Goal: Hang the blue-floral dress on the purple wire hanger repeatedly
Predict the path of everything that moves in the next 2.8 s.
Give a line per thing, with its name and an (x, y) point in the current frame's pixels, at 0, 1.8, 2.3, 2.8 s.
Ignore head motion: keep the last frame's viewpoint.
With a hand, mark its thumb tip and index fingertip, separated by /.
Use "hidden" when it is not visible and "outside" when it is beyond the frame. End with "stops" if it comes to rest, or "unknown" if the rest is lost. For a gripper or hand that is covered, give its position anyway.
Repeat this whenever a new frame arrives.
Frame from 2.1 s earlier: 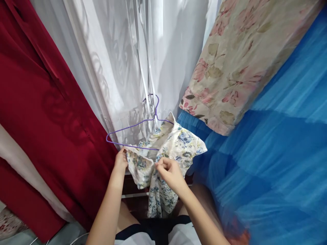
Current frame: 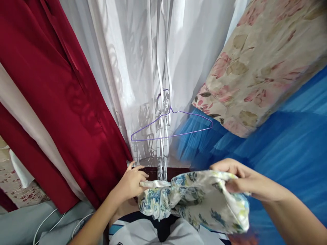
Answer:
blue-floral white dress: (192, 199) (174, 163) (173, 165) (171, 162)
left hand: (150, 190)/(149, 188) (142, 123)/(142, 123) (141, 122)/(141, 126) (128, 131)/(130, 132)

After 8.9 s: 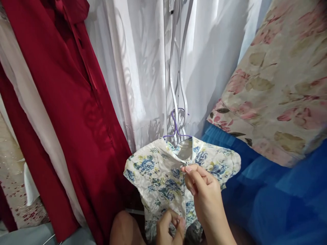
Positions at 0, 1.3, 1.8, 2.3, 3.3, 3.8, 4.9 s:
blue-floral white dress: (171, 182) (173, 179) (177, 178) (178, 203) (206, 223) (205, 222) (203, 190)
left hand: (178, 213)/(179, 222) (143, 140)/(142, 138) unknown
right hand: (187, 167)/(185, 174) (178, 179)/(184, 190) (172, 192)/(178, 203) (181, 193)/(184, 203) unknown

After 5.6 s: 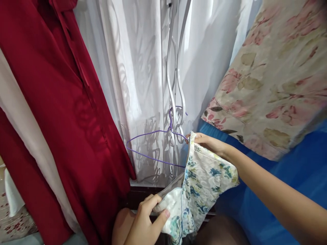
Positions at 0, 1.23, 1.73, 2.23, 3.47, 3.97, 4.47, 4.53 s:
blue-floral white dress: (198, 187) (171, 176) (185, 192) (185, 185) (155, 201) (157, 212) (182, 185) (184, 181)
purple wire hanger: (168, 146) (168, 146) (168, 146) (168, 146) (134, 167) (152, 180) (204, 148) (203, 139)
left hand: (166, 209)/(163, 207) (122, 144)/(126, 142) (147, 134)/(145, 129) (152, 139)/(152, 143) (139, 158)/(140, 163) (174, 176)/(181, 185) unknown

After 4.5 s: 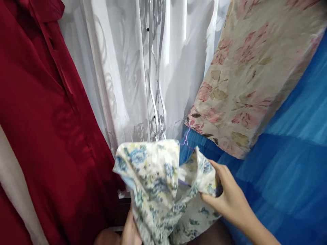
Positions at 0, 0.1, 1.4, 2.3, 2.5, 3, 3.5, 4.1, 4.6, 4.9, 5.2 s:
blue-floral white dress: (166, 191) (168, 186) (164, 190) (166, 189) (164, 188) (163, 188) (162, 193) (170, 184) (170, 180) (169, 182) (166, 185)
purple wire hanger: (185, 153) (184, 144) (168, 141) stops
right hand: (204, 191)/(204, 163) (204, 180)/(206, 153) (201, 169)/(192, 140) (177, 203)/(177, 212) (178, 201)/(177, 201) (175, 197)/(175, 206) (180, 206)/(185, 224) (181, 214)/(189, 231) (184, 217)/(189, 234) (190, 212)/(193, 231) (182, 189)/(190, 207)

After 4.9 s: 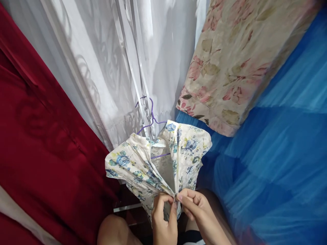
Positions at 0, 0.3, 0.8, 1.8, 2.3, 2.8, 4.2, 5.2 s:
blue-floral white dress: (158, 167) (155, 170) (157, 169) (163, 169) (159, 172) (168, 168) (181, 228) (147, 177)
left hand: (172, 202)/(174, 204) (168, 200)/(170, 203) (167, 206)/(169, 208) (158, 162)/(161, 161) (115, 132)/(117, 131) (125, 170)/(124, 172) (177, 207)/(171, 223) (122, 145)/(126, 144)
right hand: (178, 193)/(182, 208) (169, 174)/(177, 189) (155, 142)/(157, 148) (165, 157)/(166, 164) (159, 162)/(165, 171) (167, 172)/(172, 183) (194, 232)/(192, 228) (167, 151)/(166, 154)

